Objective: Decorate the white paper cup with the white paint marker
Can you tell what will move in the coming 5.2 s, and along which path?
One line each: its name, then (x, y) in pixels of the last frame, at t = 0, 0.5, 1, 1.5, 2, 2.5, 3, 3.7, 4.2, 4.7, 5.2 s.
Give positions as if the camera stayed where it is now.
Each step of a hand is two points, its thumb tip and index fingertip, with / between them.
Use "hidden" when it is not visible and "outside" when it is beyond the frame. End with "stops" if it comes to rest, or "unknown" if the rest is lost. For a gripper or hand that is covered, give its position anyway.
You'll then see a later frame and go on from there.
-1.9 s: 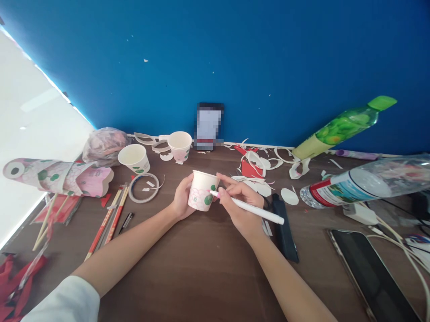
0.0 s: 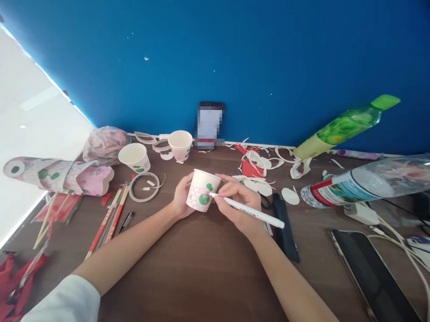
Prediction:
white paint marker: (247, 209) (251, 211) (252, 210) (252, 207) (253, 208) (254, 209) (255, 208) (256, 208) (260, 200) (261, 207) (254, 208)
right hand: (215, 195)/(224, 203) (217, 194)/(228, 204) (217, 197)/(228, 205) (220, 194)/(229, 203) (220, 193)/(230, 206) (219, 195)/(231, 208) (220, 192)/(232, 206) (220, 192)/(234, 206) (234, 183)/(234, 195) (230, 186)/(236, 197) (223, 189)/(231, 205)

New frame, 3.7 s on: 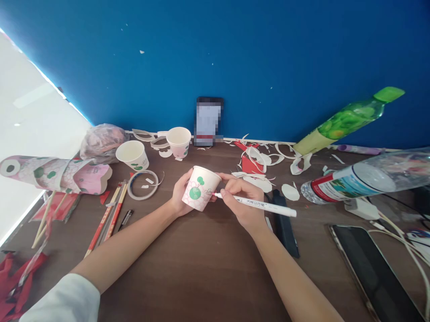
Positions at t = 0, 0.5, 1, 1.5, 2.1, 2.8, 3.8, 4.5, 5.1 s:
right hand: (219, 188)/(234, 203) (234, 179)/(233, 191) (229, 182)/(235, 194) (222, 185)/(231, 202) (222, 185)/(229, 201) (223, 186)/(230, 203) (225, 185)/(235, 201) (227, 183)/(235, 196) (220, 190)/(234, 204)

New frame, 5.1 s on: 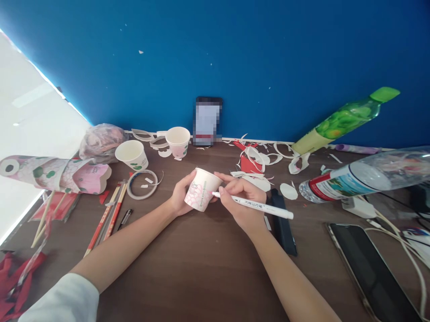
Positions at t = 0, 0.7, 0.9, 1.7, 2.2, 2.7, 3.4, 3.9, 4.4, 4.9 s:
white paint marker: (253, 205) (255, 204) (254, 205) (256, 204) (256, 203) (251, 214) (248, 217) (243, 217) (246, 214) (251, 218)
left hand: (197, 169)/(213, 177) (197, 169)/(212, 178) (196, 169)/(211, 178) (197, 169)/(214, 178) (196, 169)/(216, 179) (199, 173)/(214, 181) (202, 179)/(214, 179) stops
right hand: (219, 189)/(232, 202) (221, 186)/(234, 202) (221, 188)/(234, 204) (223, 186)/(236, 203) (222, 187)/(234, 203) (215, 196)/(224, 202) (214, 200)/(219, 203) (212, 199)/(214, 202) (214, 196)/(218, 200) (217, 197)/(224, 204)

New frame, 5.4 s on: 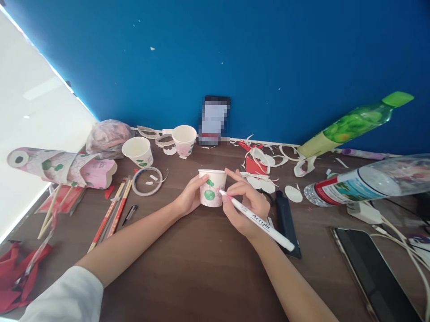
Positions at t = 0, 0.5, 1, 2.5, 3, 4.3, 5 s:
white paint marker: (256, 219) (251, 217) (254, 216) (247, 220) stops
left hand: (210, 174)/(218, 175) (213, 176)/(215, 173) (213, 176)/(216, 173) (210, 175)/(218, 174) (209, 175)/(217, 173) (210, 178)/(211, 170) (210, 178)/(212, 169)

